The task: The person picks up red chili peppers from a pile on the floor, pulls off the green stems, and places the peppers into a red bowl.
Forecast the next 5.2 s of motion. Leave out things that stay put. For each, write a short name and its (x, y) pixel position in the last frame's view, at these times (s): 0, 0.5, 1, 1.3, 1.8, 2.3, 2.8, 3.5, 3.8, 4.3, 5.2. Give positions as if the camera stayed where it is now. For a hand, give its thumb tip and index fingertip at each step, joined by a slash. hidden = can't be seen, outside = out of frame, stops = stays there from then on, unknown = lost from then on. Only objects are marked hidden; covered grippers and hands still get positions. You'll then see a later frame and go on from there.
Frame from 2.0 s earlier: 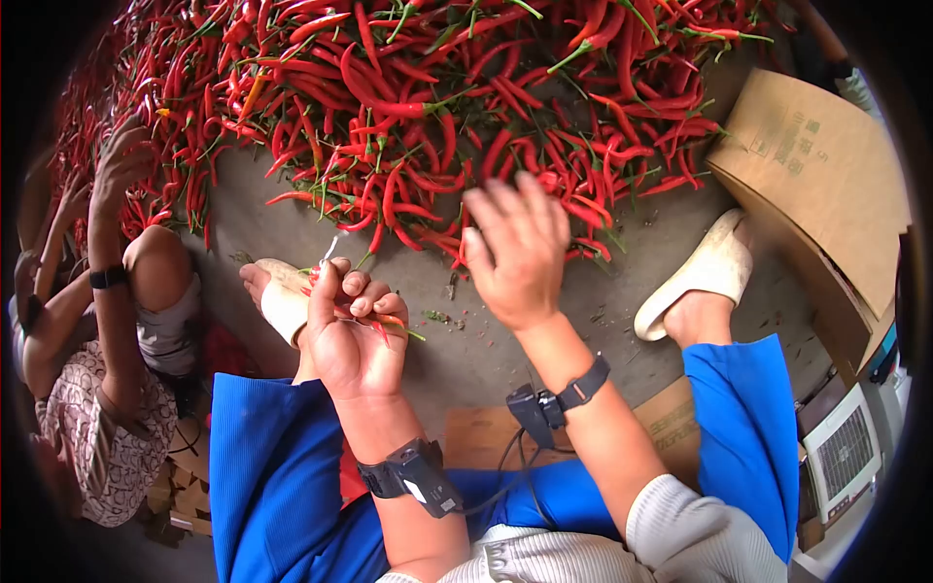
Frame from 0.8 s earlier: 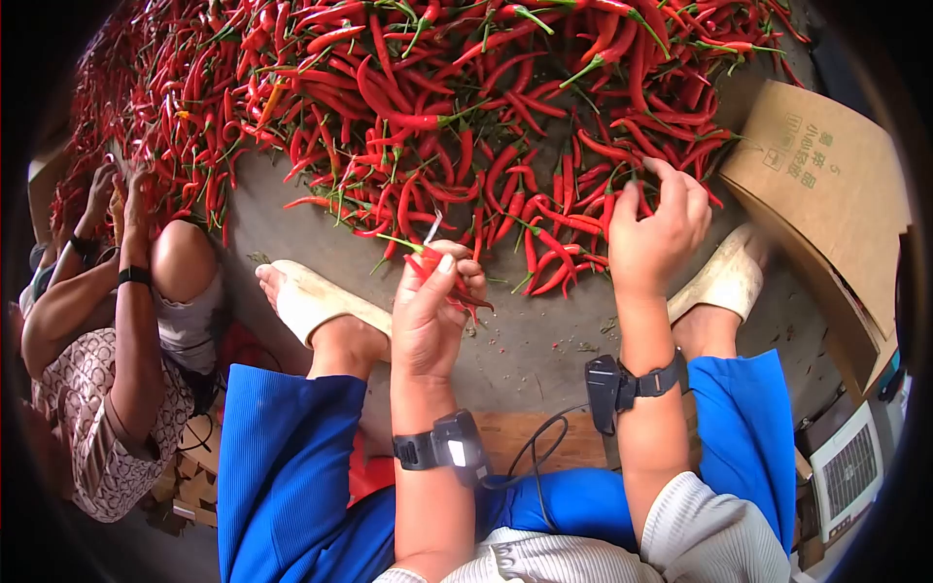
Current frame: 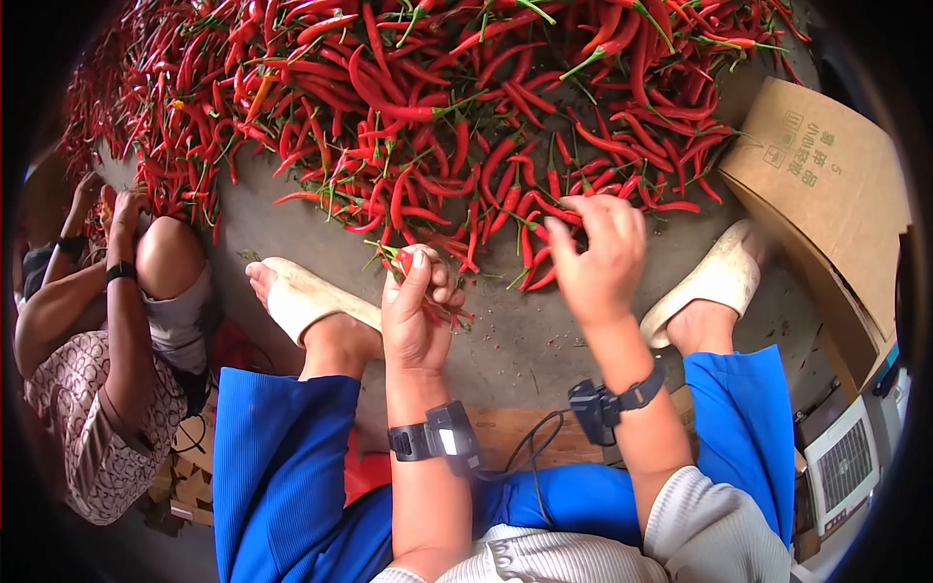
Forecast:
large bunch of red chili peppers: (420, 283) (429, 280) (445, 272) (437, 272) (480, 272) (448, 271) (464, 250) (481, 253) (430, 233) (462, 216) (545, 205)
left hand: (415, 252)/(425, 255) (430, 251)/(440, 256) (451, 252)/(453, 243) (445, 255)/(447, 251) (458, 259)/(487, 238) (463, 259)/(463, 253) (495, 233)/(490, 228) (525, 236)/(514, 218) (448, 210)/(456, 194) (492, 215)/(487, 193) (573, 221)/(559, 180)
right hand: (561, 221)/(572, 204) (645, 201)/(658, 194) (501, 271)/(518, 259) (610, 209)/(628, 200) (526, 269)/(521, 257) (631, 210)/(648, 209) (619, 212)/(643, 212) (483, 331)/(519, 302) (612, 218)/(641, 209) (607, 222)/(616, 221) (642, 215)/(668, 212)

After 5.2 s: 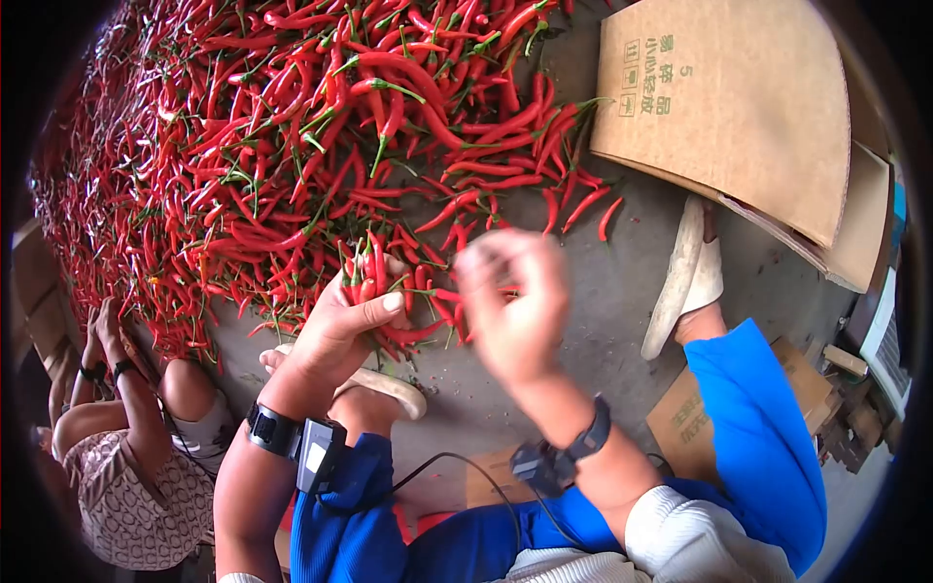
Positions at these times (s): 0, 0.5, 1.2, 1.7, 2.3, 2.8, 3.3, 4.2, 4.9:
large bunch of red chili peppers: (379, 291) (224, 299) (119, 318) (241, 327) (278, 360) (298, 340) (312, 321) (288, 342) (291, 360)
small bunch of red chili peppers: hidden (518, 255) (516, 211) (510, 211) (485, 211) (436, 263) (369, 309) hidden hidden
left hand: (394, 298)/(397, 261) (227, 279)/(236, 251) (88, 264)/(89, 291) (208, 279)/(223, 272) (256, 323)/(270, 311) (288, 314)/(313, 288) (322, 321)/(337, 284) (278, 324)/(298, 292) (285, 338)/(305, 310)
right hand: (473, 257)/(501, 239) (515, 252)/(521, 230) (517, 229)/(498, 191) (508, 232)/(510, 210) (463, 216)/(462, 199) (437, 275)/(429, 241) (347, 354)/(351, 307) (477, 190)/(509, 178) (510, 193)/(518, 166)

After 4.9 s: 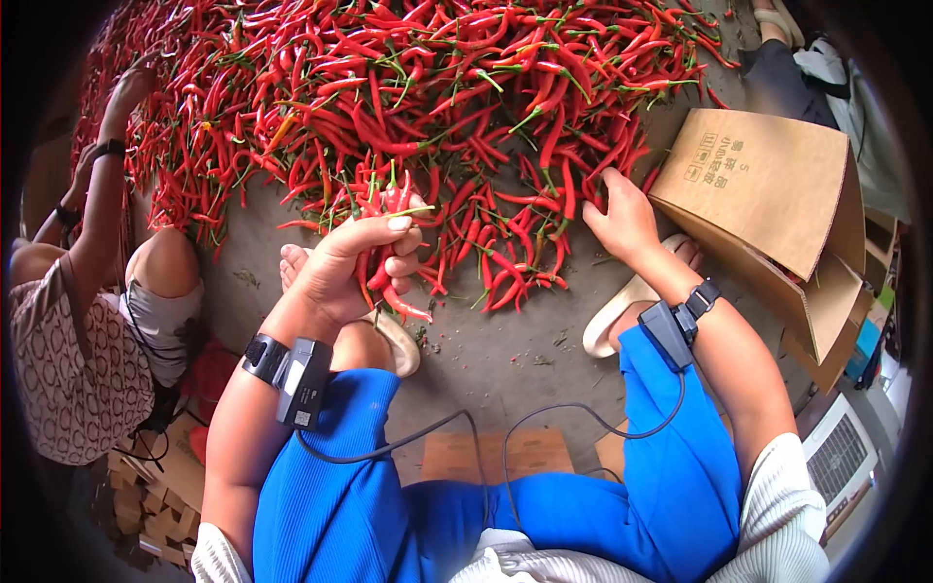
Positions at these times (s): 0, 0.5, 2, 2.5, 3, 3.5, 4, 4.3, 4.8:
large bunch of red chili peppers: (385, 245) (375, 238) (349, 231) (373, 223) (391, 227) (386, 232) (364, 231) (357, 237) (352, 238)
handful of long red chili peppers: (601, 187) (574, 187) (563, 177) (616, 207) (873, 192) hidden hidden hidden hidden
left hand: (400, 219)/(420, 205) (384, 214)/(408, 201) (359, 208)/(389, 198) (383, 202)/(407, 191) (408, 202)/(423, 192) (395, 208)/(412, 201) (372, 208)/(396, 202) (370, 212)/(392, 200) (356, 216)/(387, 206)
right hand: (589, 198)/(601, 181) (566, 194)/(580, 181) (557, 203)/(549, 196) (610, 203)/(572, 198) (872, 195)/(852, 140) (858, 240)/(867, 210) (541, 209)/(553, 191) (574, 190)/(574, 174) (630, 240)/(652, 212)

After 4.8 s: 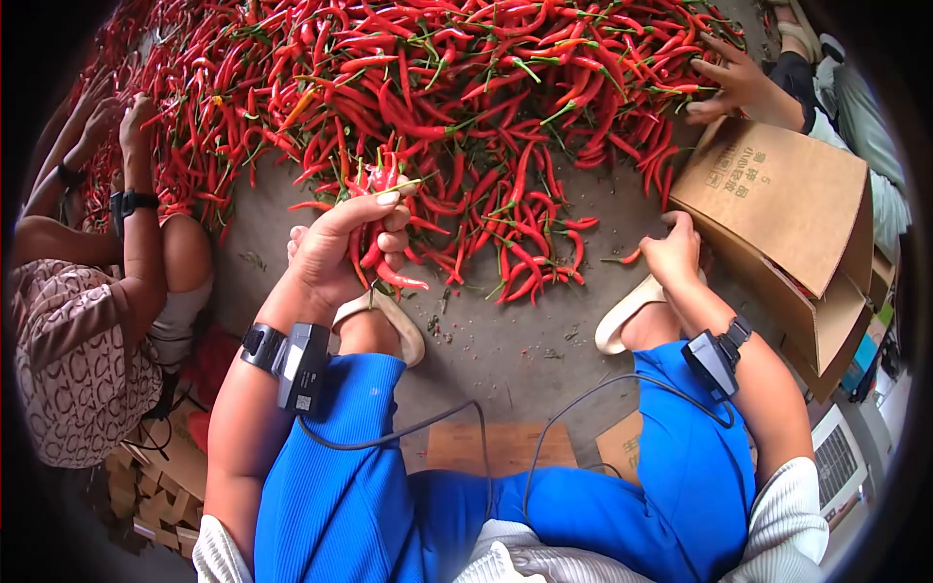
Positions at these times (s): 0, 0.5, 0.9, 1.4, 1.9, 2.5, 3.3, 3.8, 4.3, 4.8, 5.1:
large bunch of red chili peppers: (375, 220) (387, 212) (384, 219) (385, 221) (381, 220) (386, 217) (437, 210) (395, 211) (368, 213) stops
small orange-red chili pepper: (631, 258) (587, 226) (578, 222) hidden hidden hidden hidden hidden hidden hidden hidden
curved red chili pepper: hidden hidden hidden hidden (595, 213) (594, 217) (550, 248) hidden hidden hidden hidden
handful of red and orange chili peppers: hidden hidden hidden hidden hidden hidden hidden hidden hidden (565, 164) (548, 179)
left hand: (381, 197)/(413, 189) (396, 181)/(428, 180) (399, 191)/(417, 183) (399, 191)/(419, 183) (390, 193)/(420, 186) (398, 191)/(426, 184) (460, 182)/(464, 185) (419, 193)/(427, 174) (387, 192)/(399, 175) (395, 194)/(406, 179) (393, 196)/(404, 181)
right hand: (647, 240)/(669, 213) (588, 228)/(585, 208) (579, 224)/(571, 215) (589, 205)/(596, 182) (595, 211)/(597, 197) (584, 187)/(554, 188) (554, 201)/(506, 197) (595, 196)/(593, 188) (581, 179)/(583, 169) (538, 176)/(557, 165) (536, 198)/(547, 176)

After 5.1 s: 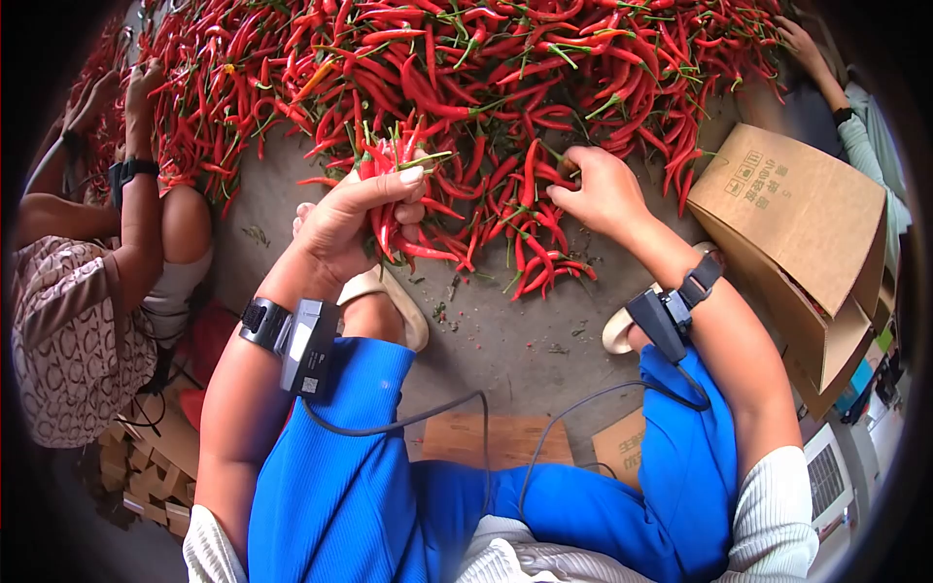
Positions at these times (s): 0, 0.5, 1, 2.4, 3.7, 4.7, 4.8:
large bunch of red chili peppers: (389, 194) (384, 190) (392, 200) (398, 189) (400, 189) stops
handful of red and orange chili peppers: (569, 169) (569, 157) (553, 171) (589, 188) (632, 184) (637, 180) (639, 181)
right hand: (555, 188)/(568, 167) (549, 160)/(557, 166) (542, 162)/(534, 168) (574, 183)/(582, 176) (616, 173)/(605, 166) (620, 184)/(611, 179) (614, 197)/(615, 180)

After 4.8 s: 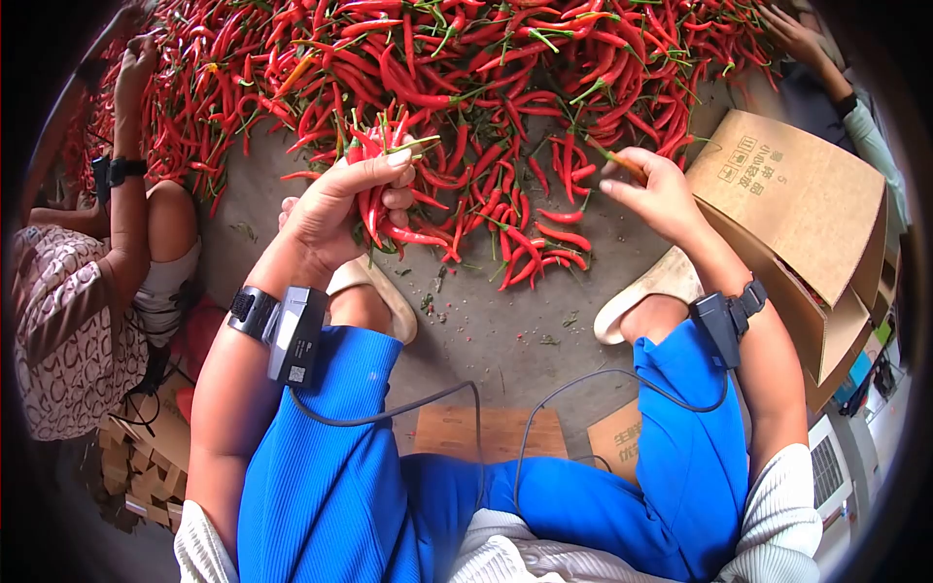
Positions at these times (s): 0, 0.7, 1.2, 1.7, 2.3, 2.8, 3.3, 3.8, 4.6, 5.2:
handful of red and orange chili peppers: (628, 168) (569, 181) (586, 168) (589, 154) (578, 167) (568, 240) (568, 250) (596, 208) (593, 202) (561, 201)
right hand: (602, 184)/(603, 167) (585, 196)/(583, 178) (600, 176)/(588, 156) (589, 166)/(594, 147) (566, 179)/(553, 170) (578, 239)/(573, 225) (575, 267)/(582, 245) (608, 224)/(600, 204) (609, 204)/(605, 191) (572, 211)/(569, 188)

